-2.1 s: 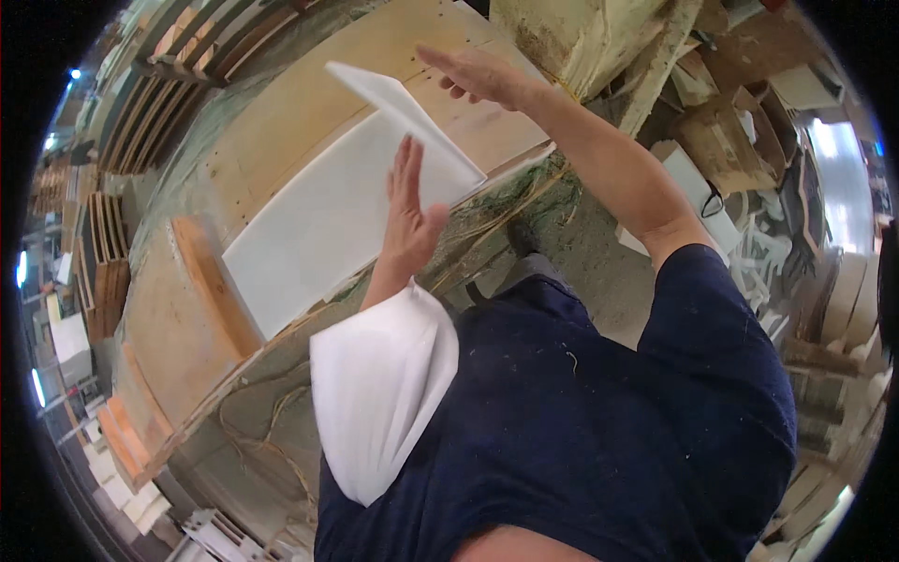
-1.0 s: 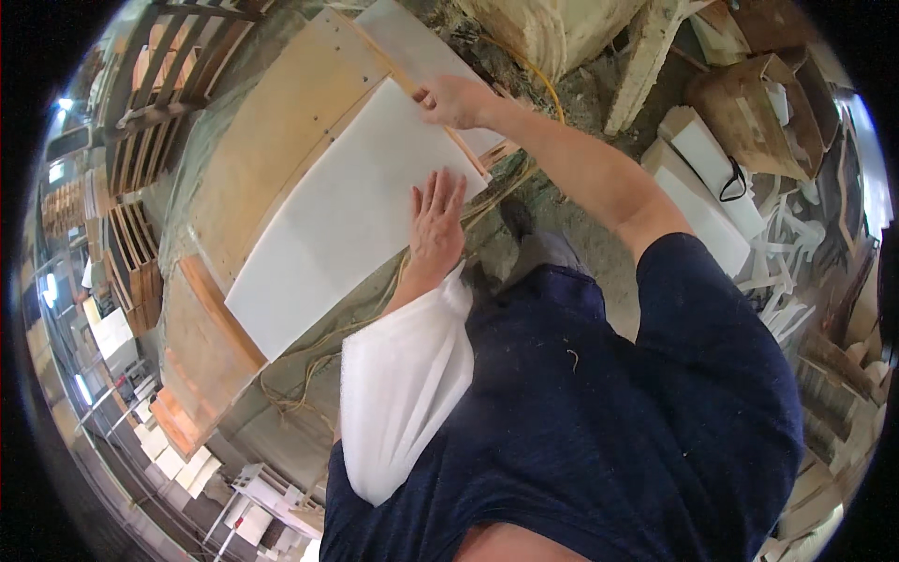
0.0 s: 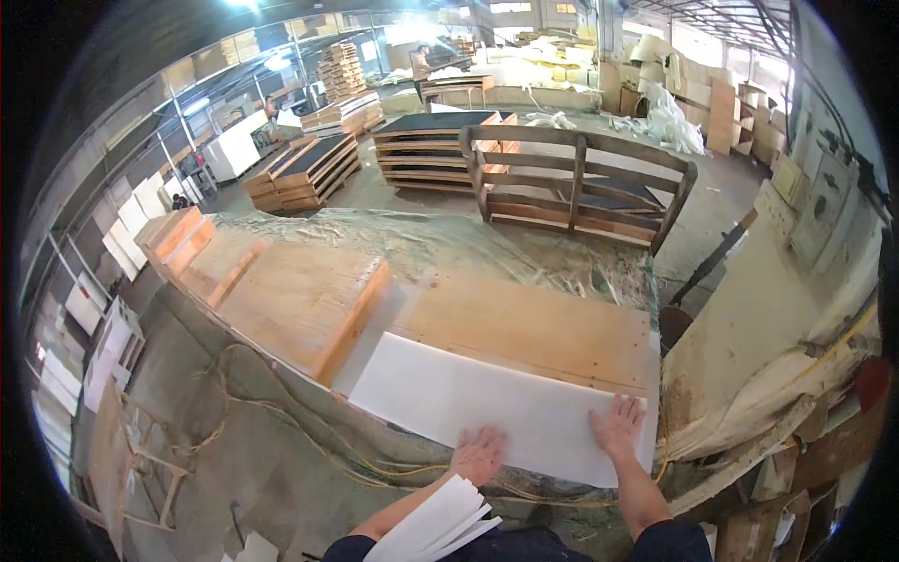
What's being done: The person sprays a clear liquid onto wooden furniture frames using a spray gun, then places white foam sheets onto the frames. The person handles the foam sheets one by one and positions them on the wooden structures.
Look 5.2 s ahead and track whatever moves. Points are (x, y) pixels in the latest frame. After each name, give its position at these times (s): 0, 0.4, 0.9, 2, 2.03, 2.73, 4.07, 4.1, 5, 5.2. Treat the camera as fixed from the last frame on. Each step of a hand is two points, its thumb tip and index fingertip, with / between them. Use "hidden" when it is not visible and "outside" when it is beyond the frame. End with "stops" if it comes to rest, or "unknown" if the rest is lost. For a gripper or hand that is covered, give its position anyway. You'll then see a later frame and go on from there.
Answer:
white foam sheet: (503, 410) (468, 405) (455, 401) (493, 406) (493, 407) (489, 410) (421, 394) (422, 397) (506, 419) (505, 416)
bundle of white foam sheets: (435, 523) (369, 490) (332, 476) (308, 438) (320, 443) (359, 461) (263, 388) (265, 388) (300, 413) (293, 415)
left hand: (502, 457)/(502, 434) (417, 426)/(414, 402) (379, 410)/(380, 392) (422, 441)/(437, 420) (428, 446)/(444, 425) (440, 447)/(453, 425) (370, 408)/(390, 390) (370, 408)/(391, 390) (407, 432)/(424, 402) (402, 429)/(416, 401)
right hand: (590, 415)/(620, 394) (506, 407)/(538, 389) (398, 360)/(421, 339) (592, 440)/(625, 454) (606, 443)/(637, 457) (606, 465)/(629, 483) (390, 397)/(426, 413) (383, 395)/(418, 409) (649, 476)/(661, 486) (599, 468)/(613, 482)

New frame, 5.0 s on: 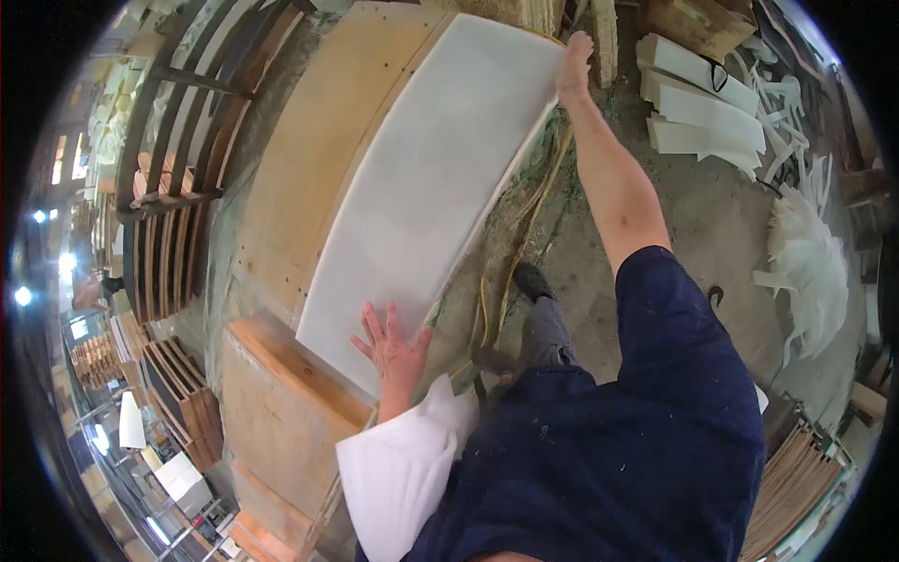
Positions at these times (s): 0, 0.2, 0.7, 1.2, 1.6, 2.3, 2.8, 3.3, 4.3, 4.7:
white foam sheet: (421, 190) (418, 191) (387, 265) (375, 297) (374, 297) (380, 272) (386, 270) (358, 335) stops
bundle of white foam sheets: (398, 471) (401, 478) (405, 528) outside outside outside outside (508, 548) outside outside
left hand: (427, 331)/(387, 302) (422, 336)/(386, 312) (407, 421)/(376, 408) (403, 489)/(377, 482) (416, 490)/(393, 481) (428, 501)/(411, 492) (427, 492)/(410, 482) (429, 498)/(413, 492) outside outside
right hand: (570, 39)/(589, 36) (535, 89)/(560, 84) (417, 288)/(461, 248) (391, 352)/(428, 317) (403, 349)/(442, 318) (382, 336)/(427, 305) (404, 303)/(449, 279) outside outside outside

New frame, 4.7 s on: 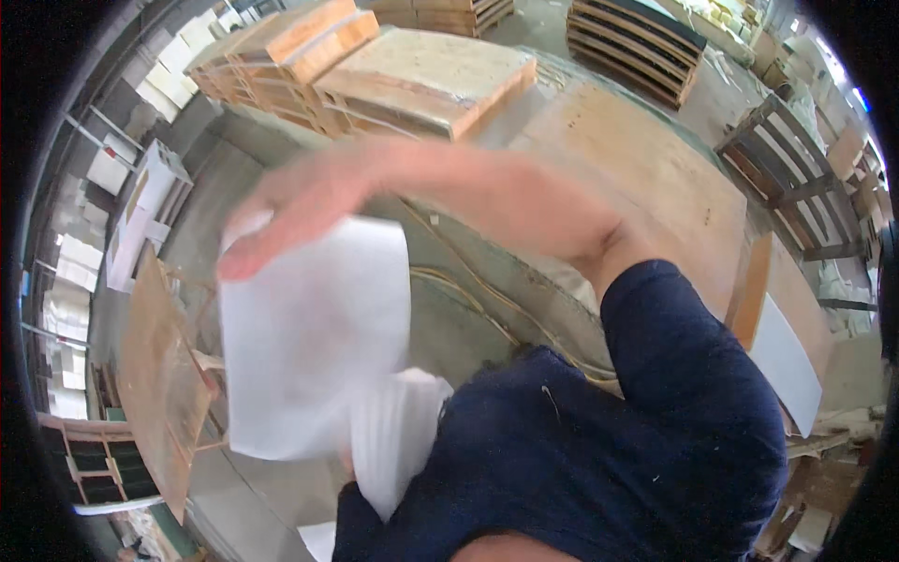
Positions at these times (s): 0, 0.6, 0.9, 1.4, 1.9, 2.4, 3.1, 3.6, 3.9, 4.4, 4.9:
white foam sheet: (316, 337) (515, 77) (590, 107) (602, 163) (596, 171) (601, 176) (596, 191) (611, 191) (649, 186) (686, 237) (674, 243)
bundle of white foam sheets: (396, 436) (394, 301) (411, 238) (423, 259) (431, 262) (431, 253) (422, 195) (455, 180) (540, 206) (582, 261) (578, 265)
left hand: (286, 300)/(292, 274) (388, 125)/(373, 127) (493, 113)/(494, 114) (520, 157)/(513, 161) (519, 166)/(512, 169) (538, 157)/(537, 136) (565, 198)/(570, 175) (591, 202)/(592, 180) (670, 252)/(684, 206) (690, 291)/(723, 286) (678, 292)/(702, 294)
right hand: (245, 270)/(251, 233) (612, 15)/(615, 7) (695, 121)/(707, 125) (694, 193)/(705, 191) (684, 197)/(694, 194) (677, 198)/(688, 198) (664, 205)/(670, 217) (656, 211)/(672, 224) (732, 197)/(715, 209) (746, 273)/(744, 272) (723, 288)/(725, 285)

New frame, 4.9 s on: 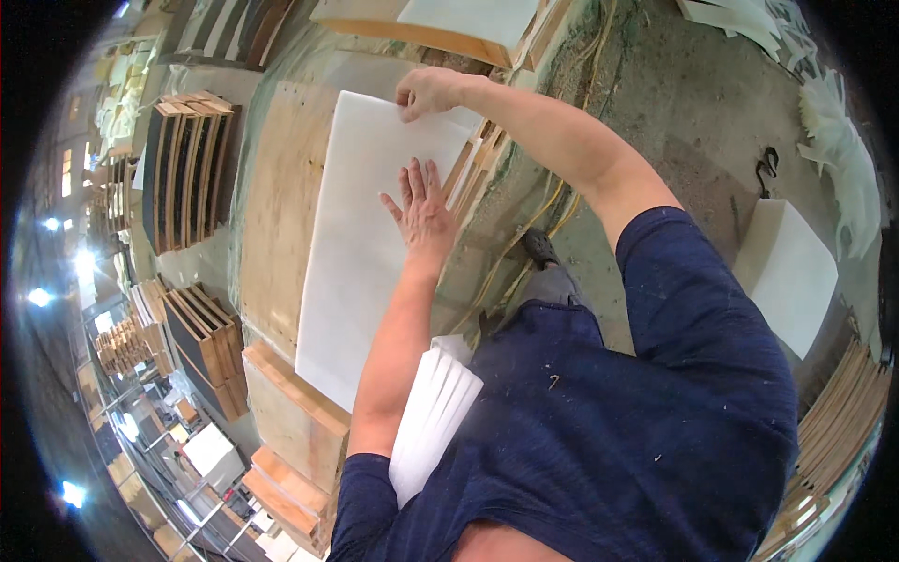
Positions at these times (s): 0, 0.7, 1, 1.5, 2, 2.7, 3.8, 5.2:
white foam sheet: (368, 239) (361, 232) (374, 226) (376, 258) (362, 278) (360, 268) (352, 291) (333, 331)
bundle of white foam sheets: (433, 414) (434, 409) (450, 404) (443, 422) (439, 435) (392, 467) (390, 472) (390, 515)
left hand: (433, 204)/(426, 161) (417, 190)/(388, 170) (372, 193)/(344, 187) unknown
right hand: (408, 120)/(403, 107) (389, 114)/(399, 108) (375, 121)/(369, 97) (350, 176)/(340, 139) (329, 313)/(313, 279) (401, 188)/(440, 139) (402, 272)/(439, 228) (364, 400)/(337, 388)

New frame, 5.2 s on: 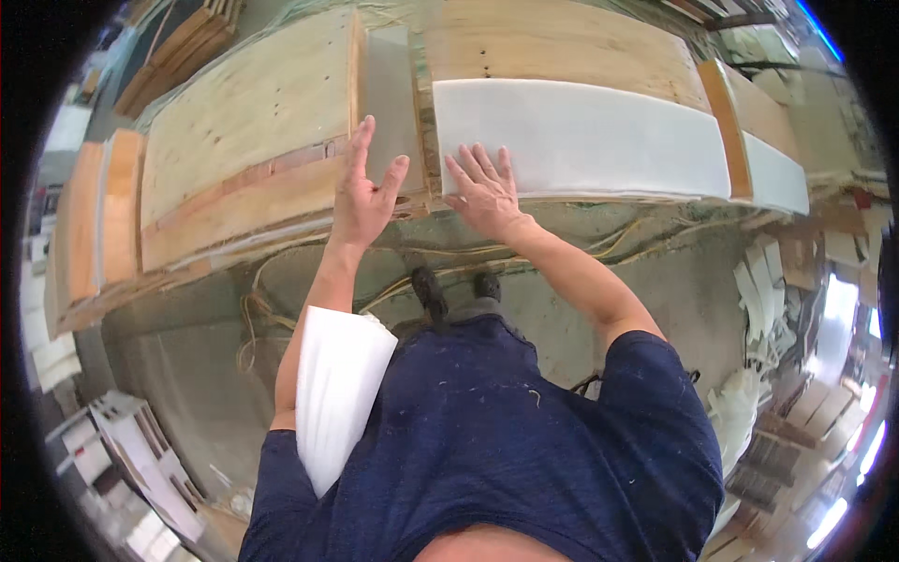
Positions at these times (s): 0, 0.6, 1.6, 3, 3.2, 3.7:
white foam sheet: (590, 138) (532, 146) stops
white foam sheet: hidden hidden (161, 451) (149, 208) (158, 213) (168, 212)
bundle of white foam sheets: (339, 391) (435, 457) (259, 485) (171, 365) (181, 367) (185, 364)
left hand: (402, 160)/(369, 122) (308, 314)/(284, 297) (169, 463)/(174, 454) (141, 240)/(148, 241) (151, 240)/(157, 243) (156, 241)/(161, 244)
right hand: (447, 204)/(448, 159) (370, 542)/(379, 513) (128, 450)/(130, 440) (147, 160)/(174, 129) (157, 174)/(183, 144) (176, 171)/(204, 140)

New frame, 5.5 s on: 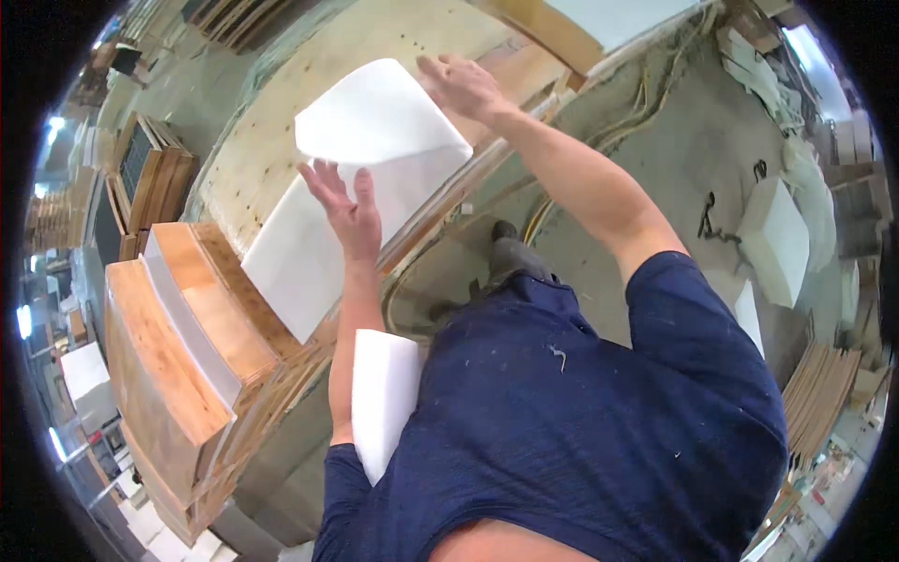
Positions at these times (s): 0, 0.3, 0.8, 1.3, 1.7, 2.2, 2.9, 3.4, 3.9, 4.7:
white foam sheet: (358, 183) (395, 124) (433, 107) (430, 116) (401, 133) (393, 162) (379, 166) (370, 180) (362, 187) (383, 164)
bundle of white foam sheets: (384, 396) (462, 334) (455, 301) (456, 296) (485, 291) (469, 282) (415, 323) (358, 405) (337, 460) (396, 440)
left hand: (364, 172)/(308, 162) (509, 102)/(459, 49) (509, 117)/(520, 79) (514, 125)/(517, 90) (508, 111)/(494, 83) (477, 125)/(447, 104) (445, 193)/(430, 156) (370, 271)/(353, 237) (324, 317)/(301, 296) (285, 338)/(284, 352)
right hand: (417, 65)/(438, 63) outside/(427, 9) (506, 31)/(501, 27) (504, 45)/(501, 38) (481, 38)/(482, 14) (517, 75)/(546, 49) (485, 105)/(522, 82) (412, 174)/(433, 136) (364, 218)/(372, 172) (483, 89)/(491, 51)

